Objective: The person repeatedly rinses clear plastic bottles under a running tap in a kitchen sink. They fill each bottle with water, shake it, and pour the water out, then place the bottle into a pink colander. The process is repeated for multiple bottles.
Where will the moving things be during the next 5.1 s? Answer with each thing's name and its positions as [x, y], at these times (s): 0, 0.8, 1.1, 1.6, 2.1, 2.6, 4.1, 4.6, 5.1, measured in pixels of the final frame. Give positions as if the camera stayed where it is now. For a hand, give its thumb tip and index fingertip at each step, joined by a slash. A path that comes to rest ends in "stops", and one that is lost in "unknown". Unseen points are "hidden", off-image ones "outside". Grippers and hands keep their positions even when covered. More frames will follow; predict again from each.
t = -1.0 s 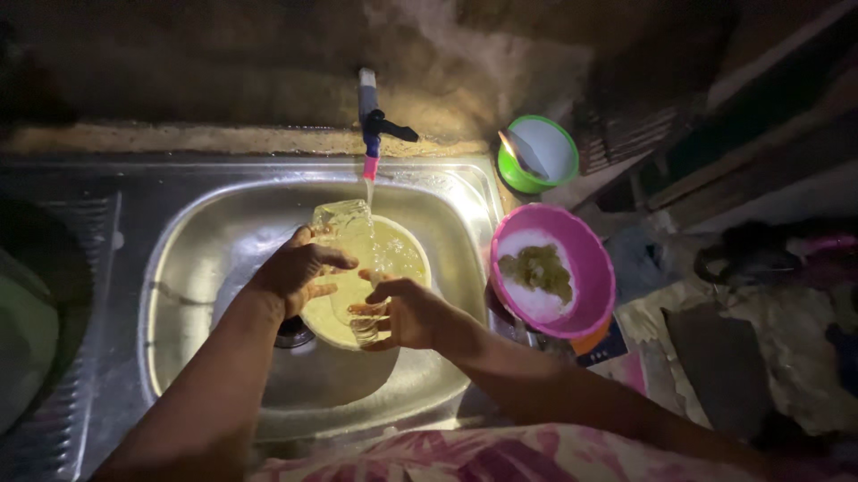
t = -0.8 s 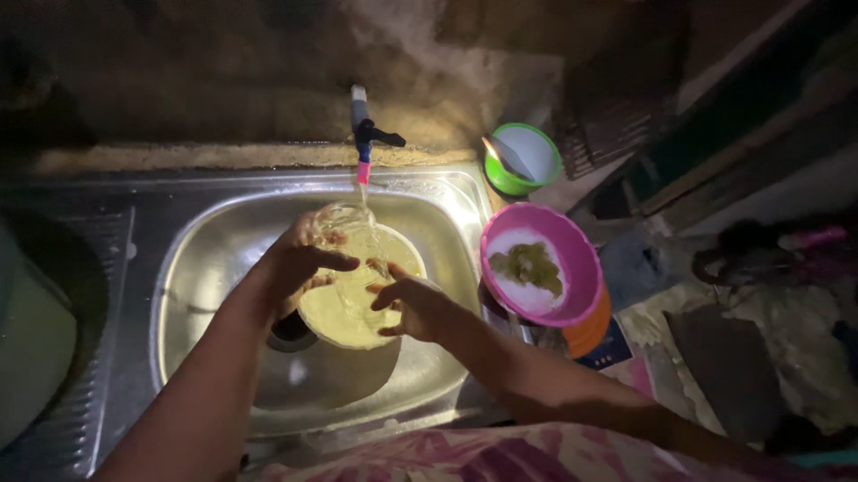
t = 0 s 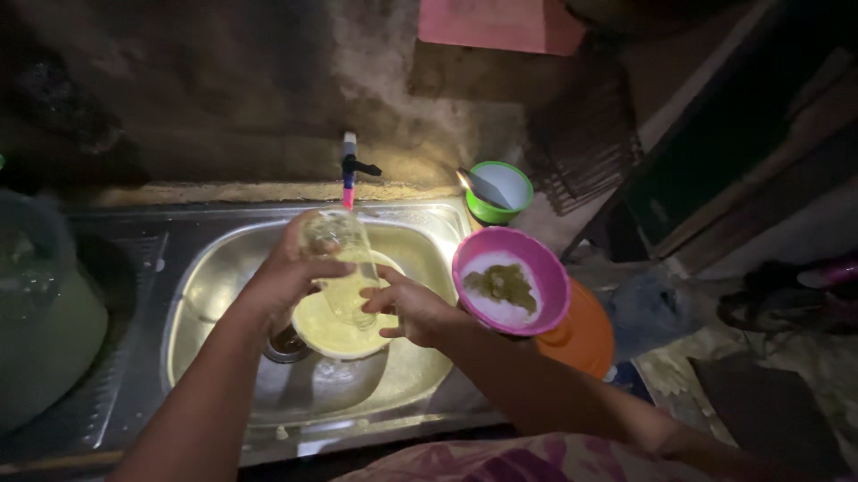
clear plastic bottle: [343, 268] [470, 273] [619, 359] outside outside outside hidden hidden hidden
left hand: [349, 267]/[321, 217] [438, 216]/[449, 228] [627, 291]/[609, 307] outside outside outside outside outside outside
right hand: [368, 304]/[366, 270] [526, 273]/[513, 278] [675, 379]/[659, 383] outside outside outside outside outside outside

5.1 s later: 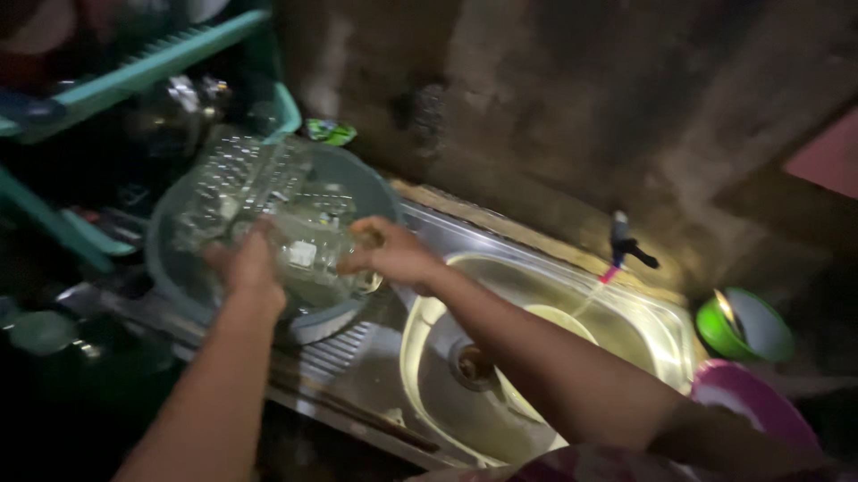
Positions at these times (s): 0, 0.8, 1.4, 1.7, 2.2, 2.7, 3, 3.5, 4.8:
clear plastic bottle: [306, 256] [557, 331] [571, 312] [570, 301] [610, 310] [584, 303] [591, 307] [584, 307] [595, 310]
left hand: [268, 221]/[228, 229] [487, 293]/[477, 303] [523, 283]/[508, 292] [525, 278]/[513, 289] [570, 291]/[553, 299] [528, 293]/[526, 300] [536, 295]/[525, 302] [527, 300]/[525, 305] [600, 292]/[586, 287]
right hand: [345, 271]/[357, 230] [585, 334]/[591, 317] [591, 314]/[600, 309] [592, 304]/[602, 299] [639, 316]/[649, 309] [606, 307]/[614, 300] [615, 311]/[624, 305] [608, 316]/[617, 300] [624, 347]/[621, 352]

